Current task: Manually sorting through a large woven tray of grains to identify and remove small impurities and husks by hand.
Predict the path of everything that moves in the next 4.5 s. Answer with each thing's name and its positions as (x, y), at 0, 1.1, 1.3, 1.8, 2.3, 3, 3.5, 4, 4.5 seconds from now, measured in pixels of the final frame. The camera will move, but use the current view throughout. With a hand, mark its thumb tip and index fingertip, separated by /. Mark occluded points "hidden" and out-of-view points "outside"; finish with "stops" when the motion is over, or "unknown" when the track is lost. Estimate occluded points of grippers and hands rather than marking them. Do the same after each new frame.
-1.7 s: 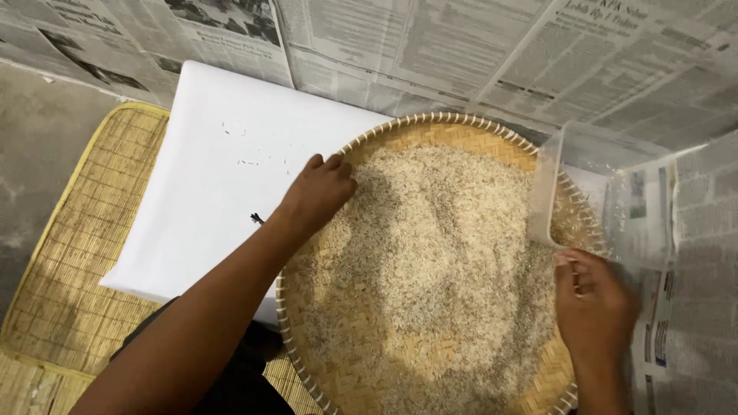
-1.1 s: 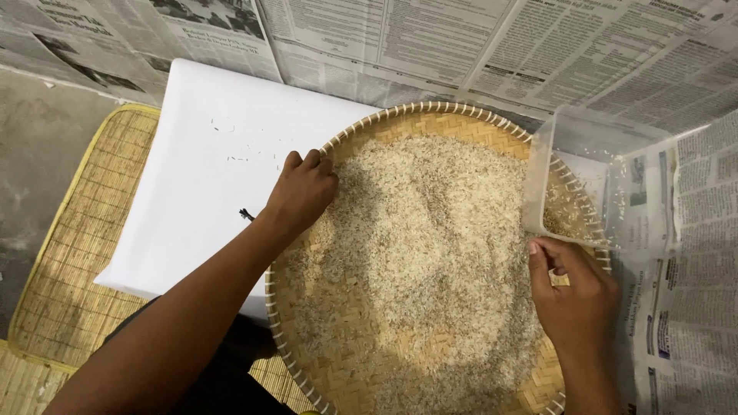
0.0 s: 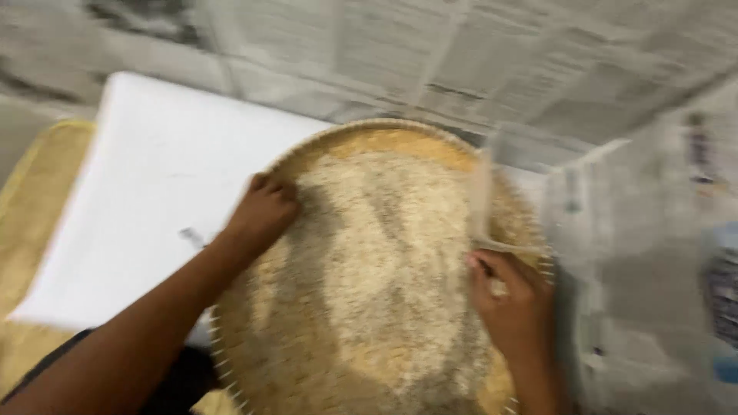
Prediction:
left hand: (281, 219)/(290, 215) (500, 220)/(504, 230) (501, 213)/(516, 221) (314, 227)/(319, 219) (358, 279)/(366, 276) (367, 273)/(379, 258) (367, 276)/(370, 261) (365, 281)/(366, 264) (364, 284)/(364, 267)
right hand: (476, 270)/(477, 252) (553, 273)/(550, 268) (543, 268)/(540, 263) (531, 269)/(526, 263) (456, 293)/(447, 282) (423, 260)/(416, 257) (445, 253)/(445, 245) (536, 239)/(527, 225) (430, 279)/(421, 276)

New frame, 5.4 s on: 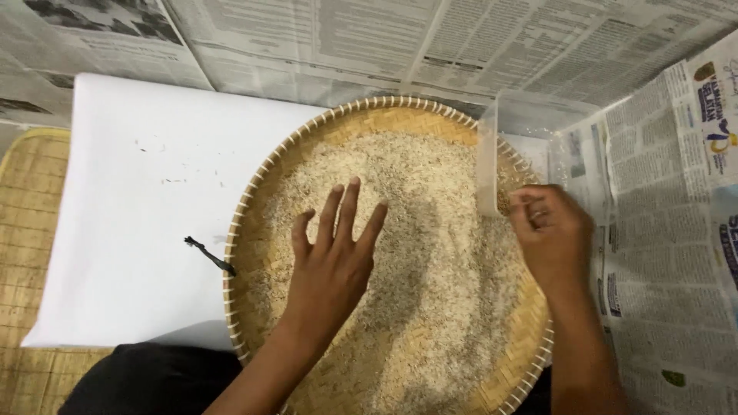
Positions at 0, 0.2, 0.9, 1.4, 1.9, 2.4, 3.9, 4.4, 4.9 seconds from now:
left hand: (357, 251)/(376, 201) (369, 261)/(365, 239) (363, 317)/(356, 296) (360, 317)/(360, 297) (360, 318)/(358, 297) (355, 317)/(353, 293) (359, 329)/(360, 296) (359, 331)/(358, 299) (357, 350)/(366, 303)
right hand: (517, 207)/(522, 196) (525, 202)/(521, 188) (482, 250)/(475, 245) (454, 235)/(452, 231) (542, 205)/(550, 198) (504, 248)/(500, 245) (477, 264)/(471, 264) (473, 261)/(469, 269) (494, 231)/(499, 240)

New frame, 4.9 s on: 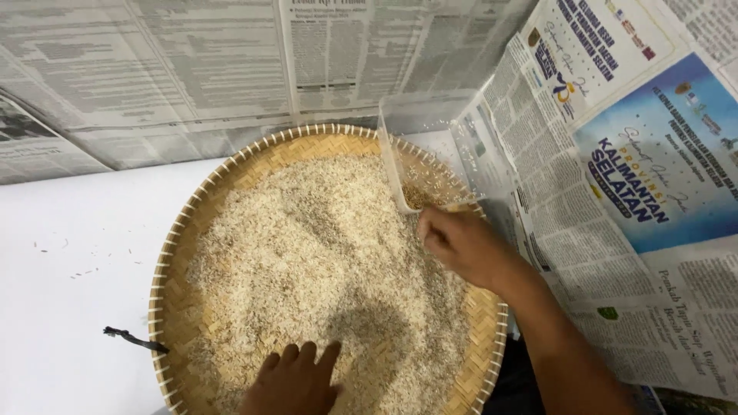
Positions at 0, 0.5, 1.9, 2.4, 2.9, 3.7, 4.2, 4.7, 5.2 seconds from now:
left hand: (336, 393)/(335, 343) (336, 389)/(331, 349) (333, 378)/(330, 381) (337, 379)/(339, 377) (326, 231)/(330, 226) (346, 220)/(344, 215) (410, 192)/(411, 186) (408, 189)/(413, 185) (335, 319)/(316, 321)
right hand: (426, 237)/(432, 244) (447, 198)/(448, 186) (436, 247)/(433, 248) (453, 214)/(452, 201) (448, 214)/(444, 208) (449, 213)/(442, 209) (466, 212)/(461, 207) (466, 226)/(458, 217) (463, 241)/(460, 243)

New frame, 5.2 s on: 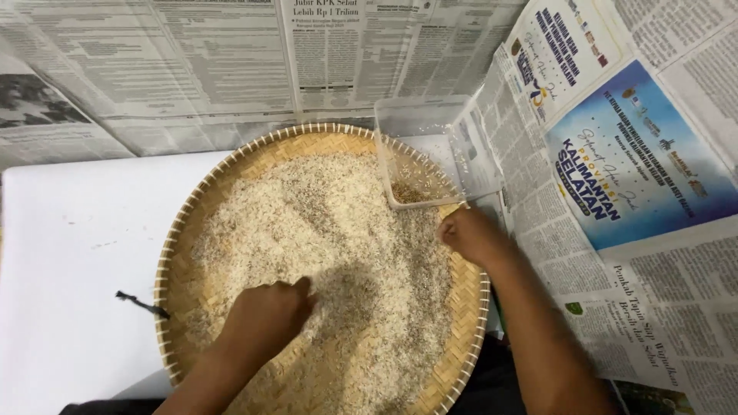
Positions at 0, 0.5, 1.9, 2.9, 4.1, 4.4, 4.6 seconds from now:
left hand: (315, 297)/(298, 298) (301, 338)/(292, 331) (208, 228)/(210, 223) (306, 238)/(309, 226) (204, 245)/(208, 244) (204, 246)/(207, 244) (215, 248)/(216, 245)
right hand: (445, 236)/(443, 238) (434, 248)/(435, 247) (442, 202)/(445, 193) (398, 241)/(384, 223) (439, 186)/(443, 185) stops

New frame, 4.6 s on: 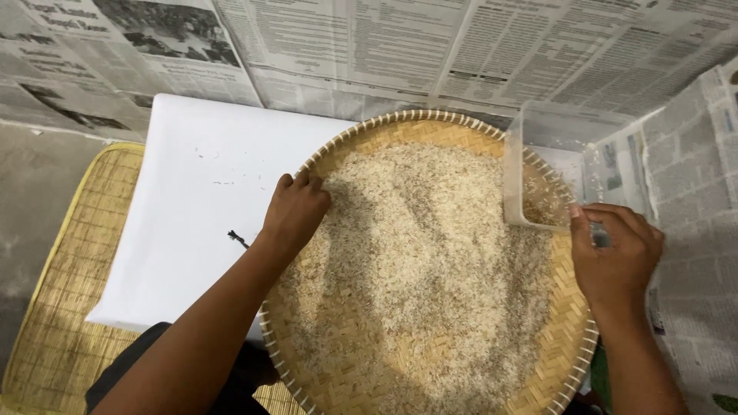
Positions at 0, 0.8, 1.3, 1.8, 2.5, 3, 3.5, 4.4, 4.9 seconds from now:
small rice husk: hidden (433, 275) (556, 206) hidden hidden hidden hidden hidden hidden
small rice husk: hidden hidden hidden hidden (451, 261) (550, 215) hidden hidden hidden
small rice husk: hidden hidden hidden hidden hidden hidden hidden (450, 250) (562, 206)
left hand: (315, 210)/(316, 207) (434, 278)/(440, 281) (373, 205)/(370, 197) (381, 206)/(378, 197) (443, 257)/(446, 259) (383, 193)/(390, 191) (389, 191)/(390, 193) (447, 252)/(450, 258) (387, 224)/(380, 225)
right hand: (579, 213)/(583, 214) (451, 293)/(444, 273) (557, 219)/(559, 200) (557, 217)/(554, 211) (472, 272)/(465, 260) (552, 222)/(550, 217) (552, 225)/(548, 218) (469, 261)/(465, 251) (565, 207)/(565, 207)

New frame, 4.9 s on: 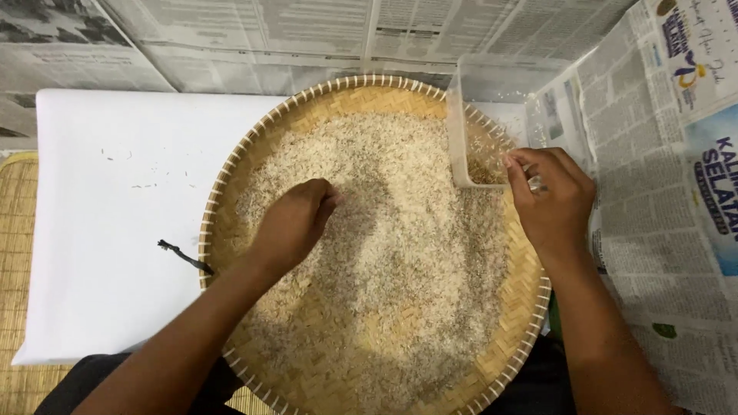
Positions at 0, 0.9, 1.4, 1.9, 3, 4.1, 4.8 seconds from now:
small rice husk: hidden hidden hidden hidden hidden (421, 235) (529, 167)
left hand: (335, 202)/(329, 203) (368, 254)/(369, 258) (368, 254)/(368, 255) (394, 269)/(402, 259) (417, 238)/(420, 233) (419, 237)/(424, 232) (389, 237)/(404, 232)
right hand: (512, 157)/(512, 158) (408, 266)/(404, 254) (434, 230)/(427, 227) (544, 158)/(545, 137) (485, 206)/(473, 195) (440, 240)/(428, 234) (537, 165)/(543, 162)

